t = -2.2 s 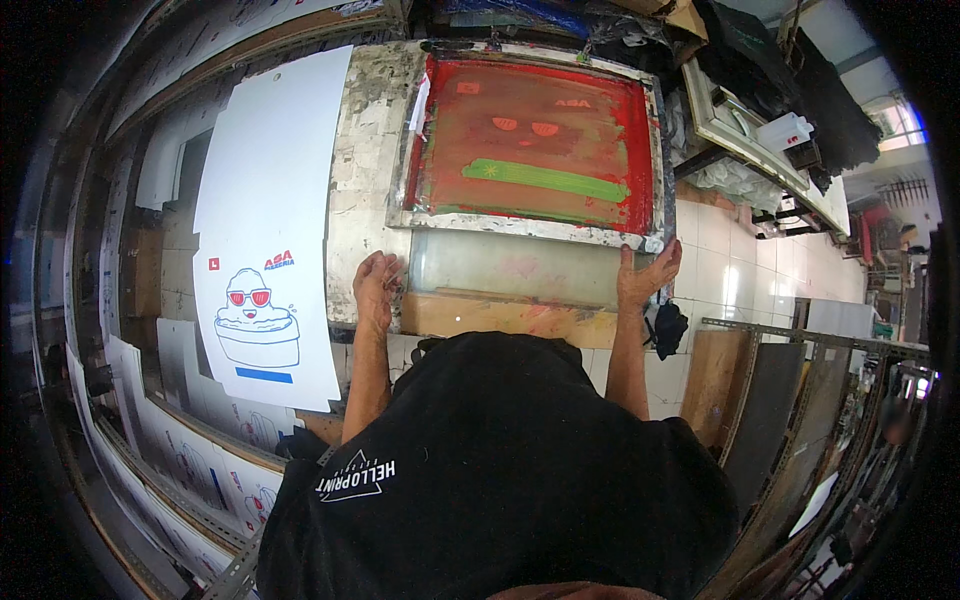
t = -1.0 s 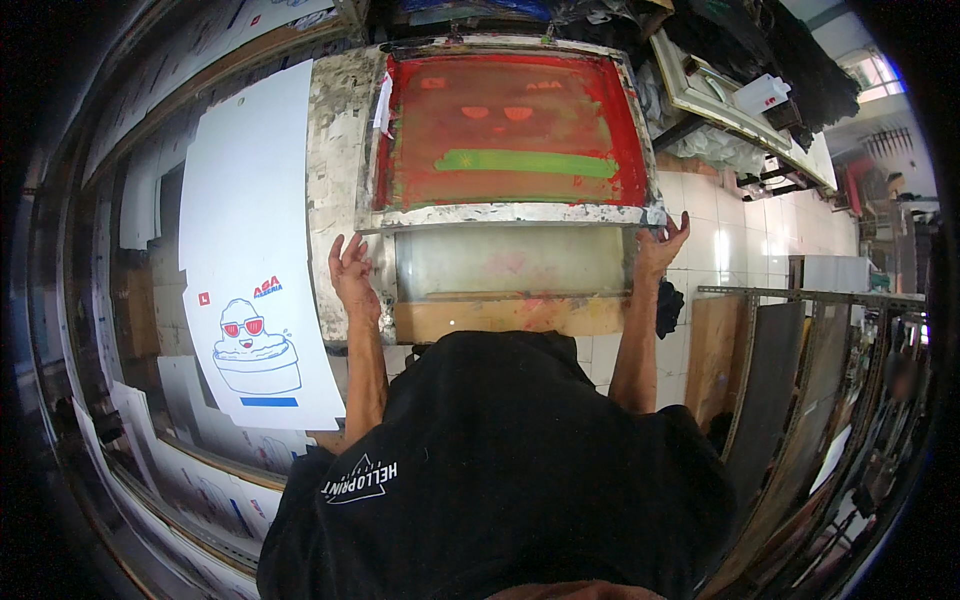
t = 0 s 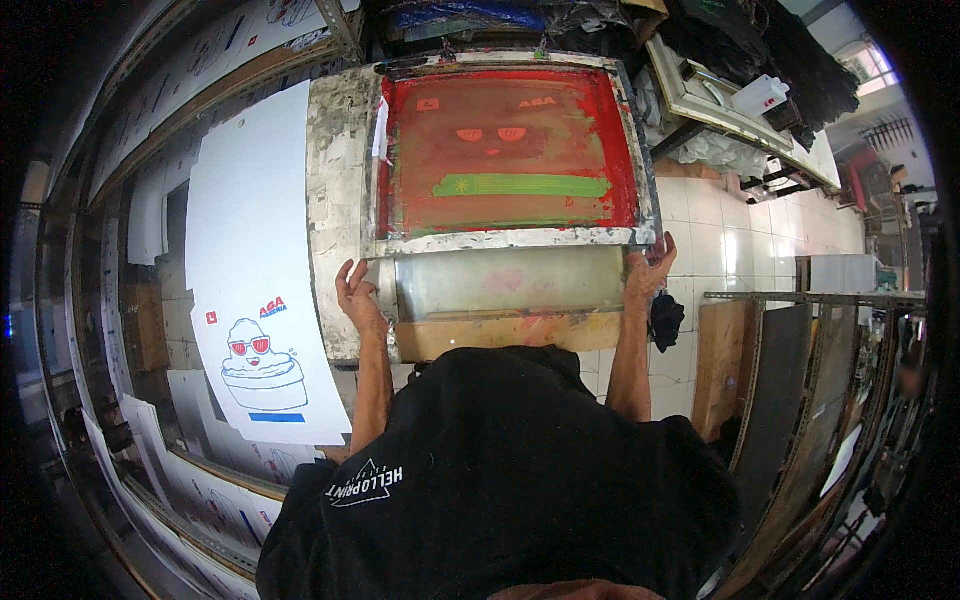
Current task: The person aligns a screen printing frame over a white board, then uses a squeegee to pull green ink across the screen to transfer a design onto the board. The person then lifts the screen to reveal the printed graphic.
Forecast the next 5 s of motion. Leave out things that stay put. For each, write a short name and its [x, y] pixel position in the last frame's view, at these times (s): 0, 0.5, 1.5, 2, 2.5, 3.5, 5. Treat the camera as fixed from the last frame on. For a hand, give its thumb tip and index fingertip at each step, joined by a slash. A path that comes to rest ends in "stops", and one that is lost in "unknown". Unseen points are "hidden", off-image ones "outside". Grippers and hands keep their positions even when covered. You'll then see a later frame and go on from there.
screen printing frame with red mesh: [507, 151] [509, 150] [512, 73] [515, 63] [521, 49] [515, 35] [514, 22]
white printed pizza box board: [255, 261] [255, 261] [255, 261] [255, 261] [255, 261] [253, 275] [254, 366]
left hand: [370, 285]/[351, 261] [364, 284]/[347, 261] [390, 257]/[393, 252] [374, 314]/[400, 310] [411, 333]/[426, 291] [314, 445]/[307, 412] [332, 575]/[321, 555]
right hand: [635, 253]/[667, 234] [641, 251]/[671, 231] [703, 110]/[739, 104] [708, 106]/[738, 99] [711, 100]/[737, 95] [713, 92]/[744, 86] [723, 76]/[760, 73]

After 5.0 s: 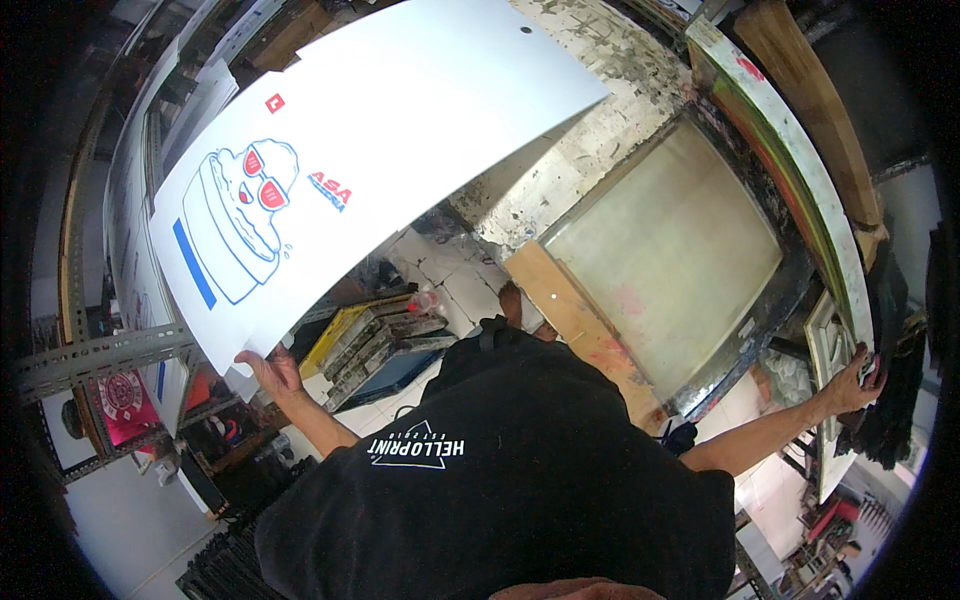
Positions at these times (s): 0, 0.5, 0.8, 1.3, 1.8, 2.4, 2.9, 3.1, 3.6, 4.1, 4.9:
screen printing frame with red mesh: [802, 168] [803, 168] [812, 173] [801, 189] [794, 182] [818, 203] [832, 218] [834, 219] [834, 221] [825, 211] hidden
white printed pizza box board: [367, 142] [449, 188] [499, 201] [550, 201] [555, 195] [583, 205] [588, 201] [589, 200] [590, 202] [575, 201] [574, 210]
left hand: [236, 358]/[245, 333] [252, 359]/[261, 334] [258, 286]/[284, 271] [331, 159]/[348, 161] [390, 94]/[369, 101] [742, 237]/[744, 219] [752, 253]/[745, 227] [751, 252]/[745, 230] [765, 251]/[742, 243] [760, 246]/[762, 223] [572, 273]/[568, 232]
right hand: [864, 347]/[880, 371] [865, 344]/[880, 370] [865, 347]/[884, 375] [858, 348]/[877, 373] [857, 345]/[877, 369] [861, 332]/[884, 355] [865, 327]/[887, 356] [864, 328]/[887, 356] [865, 330]/[887, 358] [860, 328]/[884, 354] [835, 345]/[864, 354]

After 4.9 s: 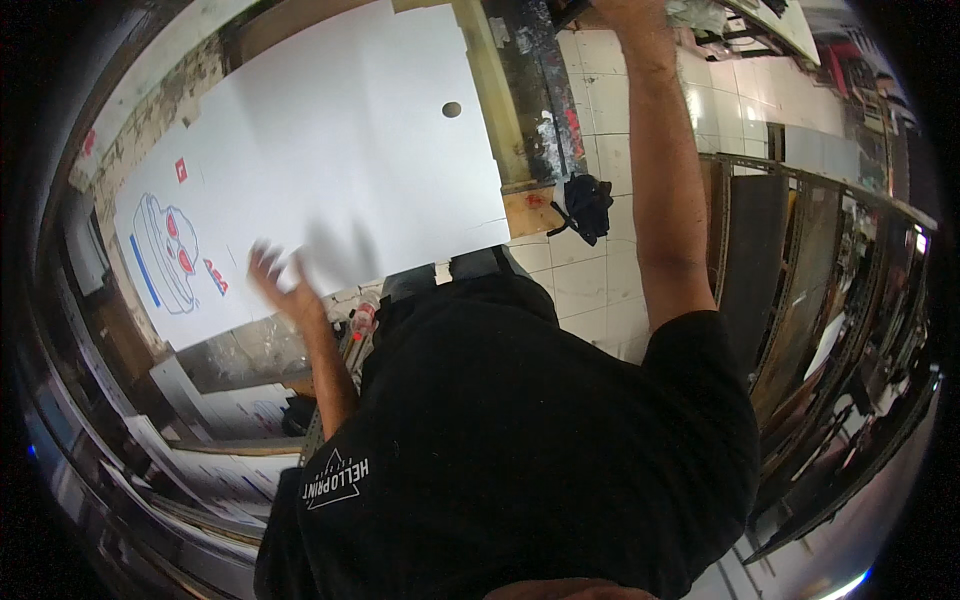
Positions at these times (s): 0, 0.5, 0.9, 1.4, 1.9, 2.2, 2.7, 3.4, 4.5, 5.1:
white printed pizza box board: [293, 165] [293, 165] [293, 165] [293, 165] [293, 165] [293, 165] [293, 165] [303, 183] [354, 204] [358, 182]
dark cloth rag: [586, 206] [596, 199] [540, 295] hidden hidden hidden hidden hidden hidden hidden
left hand: [306, 252]/[265, 246] [579, 218]/[584, 209] [532, 296]/[529, 285] [372, 240]/[356, 233] [336, 236]/[325, 239] [323, 307]/[323, 296] [288, 310]/[288, 305] [277, 304]/[273, 295] [340, 325]/[331, 325] [281, 72]/[261, 79]

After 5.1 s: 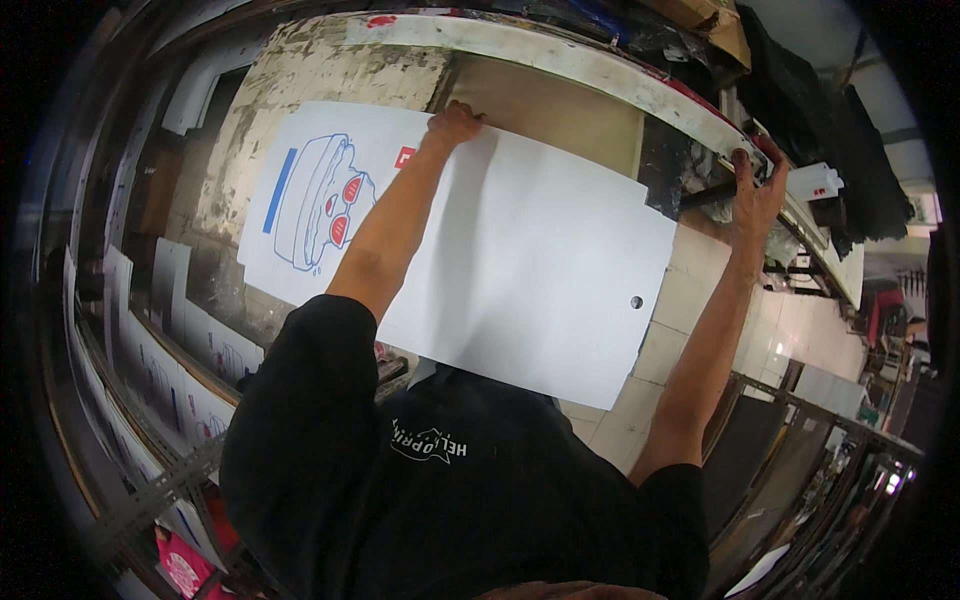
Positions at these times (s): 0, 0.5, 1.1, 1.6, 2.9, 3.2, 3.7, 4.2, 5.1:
screen printing frame with red mesh: [593, 57] [596, 67] [546, 112] [539, 127] [541, 141] stops
white printed pizza box board: [458, 240] [461, 250] [443, 254] [447, 250] [444, 253] [442, 253] [440, 261] stops
left hand: [485, 113]/[464, 105] [502, 121]/[491, 112] [297, 181]/[285, 175] [257, 205]/[240, 209] [290, 325]/[327, 313] [340, 315]/[370, 309] [356, 323]/[378, 322] [357, 331]/[380, 329] [339, 328]/[369, 323]
right hand: [738, 147]/[761, 138] [747, 152]/[770, 144] [678, 236]/[713, 215] [639, 262]/[678, 233] [631, 271]/[674, 241] stops

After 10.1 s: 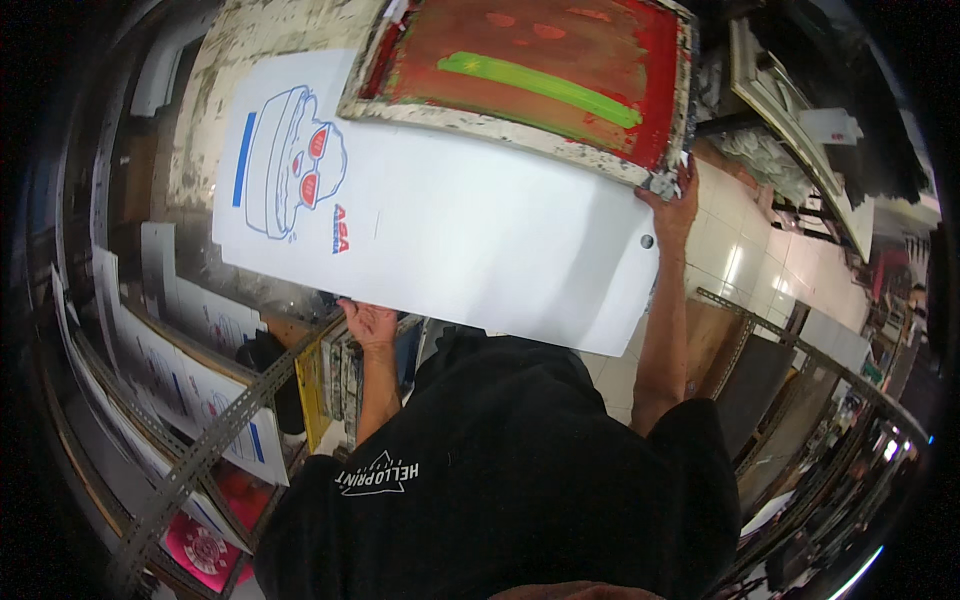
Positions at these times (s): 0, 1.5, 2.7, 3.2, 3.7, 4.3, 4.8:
screen printing frame with red mesh: [528, 60] hidden [581, 70] [537, 54] [531, 56] stops
right hand: [638, 191]/[688, 156] [697, 148]/[750, 110] [686, 145]/[737, 111] [657, 172]/[713, 136] [638, 192]/[692, 156] [640, 197]/[696, 164] [644, 198]/[699, 164]

